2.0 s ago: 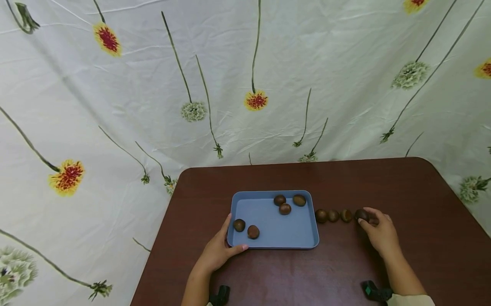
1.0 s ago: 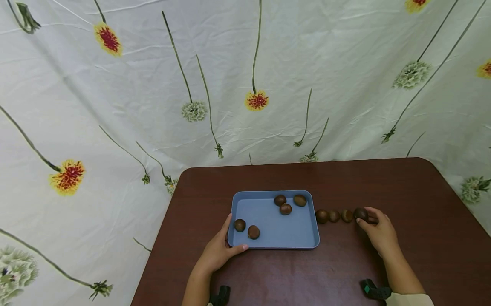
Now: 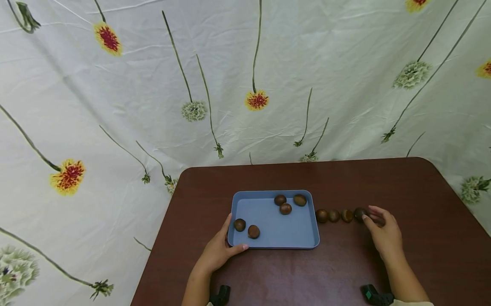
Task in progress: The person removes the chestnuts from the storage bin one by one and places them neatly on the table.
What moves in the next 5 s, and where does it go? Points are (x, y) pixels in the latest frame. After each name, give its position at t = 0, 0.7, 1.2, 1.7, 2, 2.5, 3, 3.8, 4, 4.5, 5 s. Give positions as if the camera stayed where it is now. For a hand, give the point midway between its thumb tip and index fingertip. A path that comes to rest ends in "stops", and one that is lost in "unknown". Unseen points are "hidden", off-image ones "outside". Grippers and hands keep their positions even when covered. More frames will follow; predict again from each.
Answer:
right hand: (355, 210) (333, 211) (312, 217) (292, 225) (279, 229) (263, 230) (254, 229) (244, 230) (243, 230) (244, 231) (246, 227)

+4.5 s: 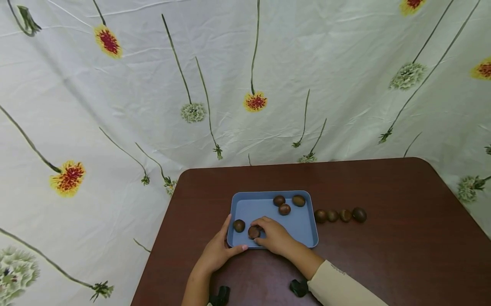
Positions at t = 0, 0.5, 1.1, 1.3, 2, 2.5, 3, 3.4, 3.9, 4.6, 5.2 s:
brown chestnut: (254, 232) (256, 228) (262, 223) (267, 223) (296, 218) (315, 221) (327, 228) (327, 233) (324, 233) stops
right hand: (243, 231) (245, 227) (250, 223) (253, 222) (279, 216) (301, 220) (315, 226) (314, 232) (312, 233) (311, 232) (313, 228)

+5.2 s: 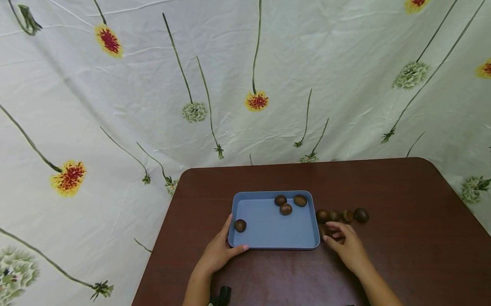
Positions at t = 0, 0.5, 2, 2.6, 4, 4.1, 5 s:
right hand: (314, 229) (313, 226) (270, 231) (249, 233) (230, 226) stops

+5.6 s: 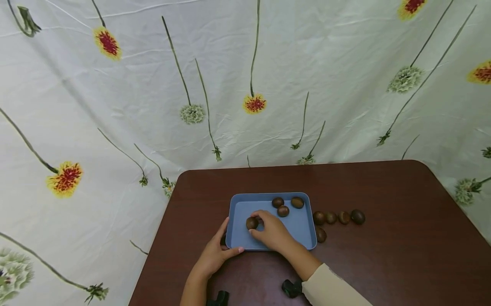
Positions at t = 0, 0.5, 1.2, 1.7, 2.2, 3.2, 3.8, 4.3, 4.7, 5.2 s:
brown chestnut: (252, 224) (269, 220) (298, 222) (322, 224) (334, 229) (332, 234) (332, 233) (332, 234) (332, 234) hidden
right hand: (240, 223) (257, 220) (286, 221) (312, 222) (322, 228) (321, 233) (322, 233) (322, 232) (324, 227) (317, 222)

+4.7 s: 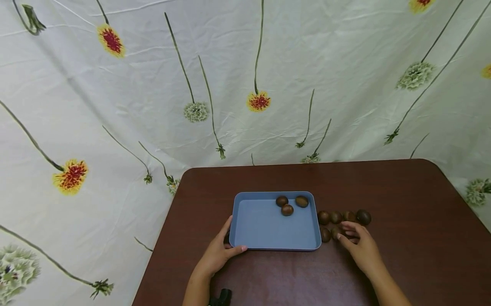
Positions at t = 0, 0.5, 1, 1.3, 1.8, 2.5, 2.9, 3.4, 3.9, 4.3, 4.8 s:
oval brown chestnut: (302, 201) (302, 201) (302, 201) (302, 201) (302, 201) (302, 202) (299, 204) (299, 205) (300, 203) (303, 199) (313, 197)
right hand: (329, 227) (322, 221) (308, 216) (299, 210) (293, 202) (291, 201) (290, 204) (290, 204) (290, 202) (293, 198) (304, 196)

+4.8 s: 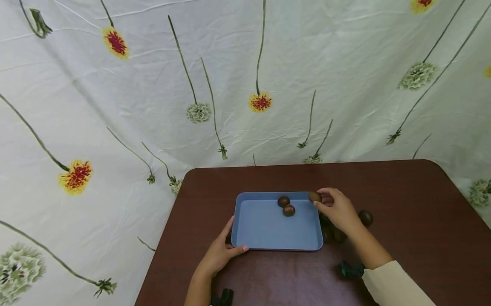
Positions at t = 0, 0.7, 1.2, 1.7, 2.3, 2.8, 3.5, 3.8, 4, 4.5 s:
oval brown chestnut: (315, 197) (337, 202) (347, 214) (353, 229) (355, 233) stops
right hand: (306, 196) (329, 202) (339, 214) (344, 229) (347, 234) (346, 234) (346, 232) (347, 230) (347, 228) (340, 224)

